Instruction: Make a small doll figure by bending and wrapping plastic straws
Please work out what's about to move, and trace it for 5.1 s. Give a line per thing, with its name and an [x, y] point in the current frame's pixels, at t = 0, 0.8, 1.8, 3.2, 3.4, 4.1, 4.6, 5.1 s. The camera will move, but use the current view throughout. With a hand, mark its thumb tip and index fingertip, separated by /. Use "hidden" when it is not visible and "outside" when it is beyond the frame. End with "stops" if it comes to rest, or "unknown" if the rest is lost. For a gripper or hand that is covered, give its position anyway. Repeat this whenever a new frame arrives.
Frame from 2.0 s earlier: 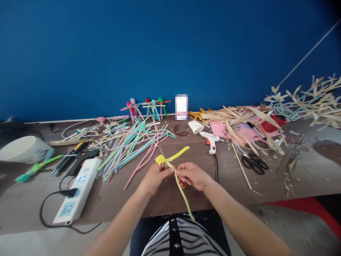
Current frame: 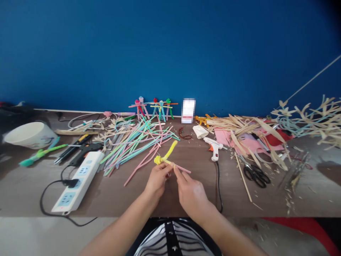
yellow and pink pipe-cleaner doll: [165, 161] [172, 165] [165, 162] [171, 163] [169, 162] [168, 163] [165, 161] [169, 163]
left hand: [175, 164]/[173, 168] [181, 172]/[177, 175] [174, 165]/[172, 168] [178, 169]/[175, 171] [178, 168]/[175, 170] [178, 168]/[178, 170] [174, 164]/[173, 168] [179, 169]/[176, 171]
right hand: [181, 183]/[174, 167] [192, 168]/[186, 166] [180, 183]/[174, 174] [188, 171]/[184, 168] [187, 171]/[182, 169] [185, 171]/[180, 169] [183, 181]/[174, 178] [190, 166]/[186, 162]

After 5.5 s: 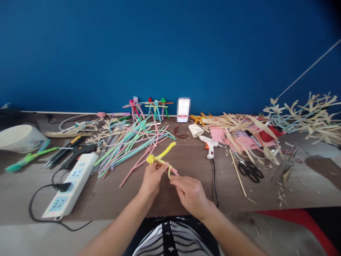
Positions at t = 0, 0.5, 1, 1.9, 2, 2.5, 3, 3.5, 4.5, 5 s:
left hand: [170, 163]/[170, 167] [175, 166]/[171, 168] [173, 164]/[174, 167] [174, 165]/[171, 168] [174, 166]/[172, 168] [177, 168]/[176, 170] [176, 167]/[176, 172] [176, 168]/[173, 174] [174, 165]/[174, 168] [172, 163]/[172, 166]
right hand: [178, 185]/[168, 184] [189, 165]/[181, 164] [179, 169]/[175, 175] [179, 170]/[174, 171] [178, 169]/[175, 170] [177, 170]/[178, 167] [177, 170]/[176, 169] [181, 173]/[172, 174] [181, 169]/[180, 172] [180, 169]/[180, 167]

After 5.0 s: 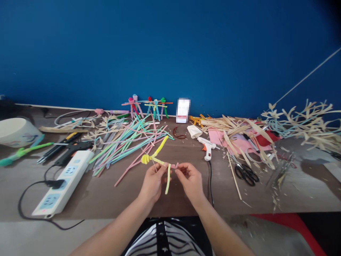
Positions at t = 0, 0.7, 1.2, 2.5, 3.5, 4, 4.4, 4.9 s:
yellow and pink pipe-cleaner doll: [156, 160] [157, 162] [158, 163] [161, 161] [157, 159] [160, 161] [161, 164] [161, 166]
right hand: [177, 170]/[177, 168] [177, 168]/[175, 170] [179, 169]/[177, 175] [178, 175]/[179, 179] [177, 173]/[176, 171] [181, 170]/[179, 173] [179, 170]/[178, 169] [176, 177]/[170, 172]

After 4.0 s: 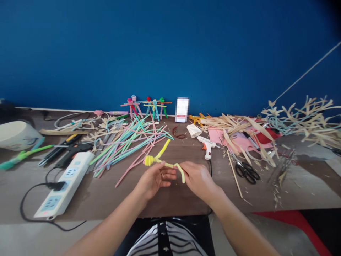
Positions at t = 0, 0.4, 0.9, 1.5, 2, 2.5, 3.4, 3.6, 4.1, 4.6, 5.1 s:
left hand: [167, 162]/[174, 168] [174, 167]/[174, 167] [174, 168]/[174, 170] [173, 168]/[171, 171] [171, 172]/[171, 176] [169, 166]/[168, 168] [169, 171]/[169, 174] [168, 167]/[167, 169] [171, 167]/[170, 166] [172, 167]/[171, 166] [176, 173]/[173, 175]
right hand: [181, 170]/[179, 173] [179, 170]/[177, 169] [176, 176]/[170, 172] [178, 170]/[178, 172] [180, 171]/[176, 171] [179, 176]/[176, 175] [178, 178]/[171, 179] [178, 181]/[172, 179] [180, 177]/[175, 175] [180, 176]/[175, 175] [179, 170]/[176, 170]

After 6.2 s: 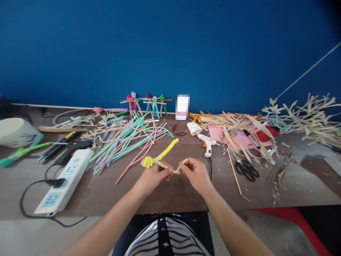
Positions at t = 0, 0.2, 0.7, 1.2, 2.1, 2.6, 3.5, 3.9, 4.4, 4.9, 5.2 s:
left hand: [174, 170]/[173, 171] [175, 170]/[173, 172] [171, 164]/[171, 164] [174, 167]/[174, 165] [177, 170]/[177, 172] [174, 166]/[174, 168] [173, 166]/[174, 165] [172, 166]/[172, 167] [176, 170]/[177, 170] [174, 168]/[174, 169] [170, 165]/[171, 167]
right hand: [181, 166]/[179, 167] [180, 168]/[175, 168] [181, 175]/[176, 173] [181, 174]/[177, 173] [179, 168]/[179, 168] [180, 178]/[173, 177] [178, 175]/[173, 173] [176, 174]/[172, 172] [178, 167]/[177, 166] [179, 175]/[171, 173] [180, 175]/[173, 172]

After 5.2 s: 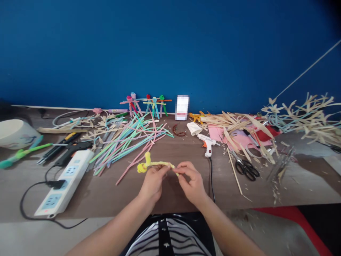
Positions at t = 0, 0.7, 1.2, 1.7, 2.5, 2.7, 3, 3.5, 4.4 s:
right hand: [180, 175]/[173, 172] [175, 171]/[175, 171] [178, 173]/[175, 176] [178, 173]/[177, 173] [177, 172]/[174, 173] [178, 173]/[174, 175] [177, 172]/[175, 175] [179, 172]/[174, 174] [177, 166]/[175, 169]

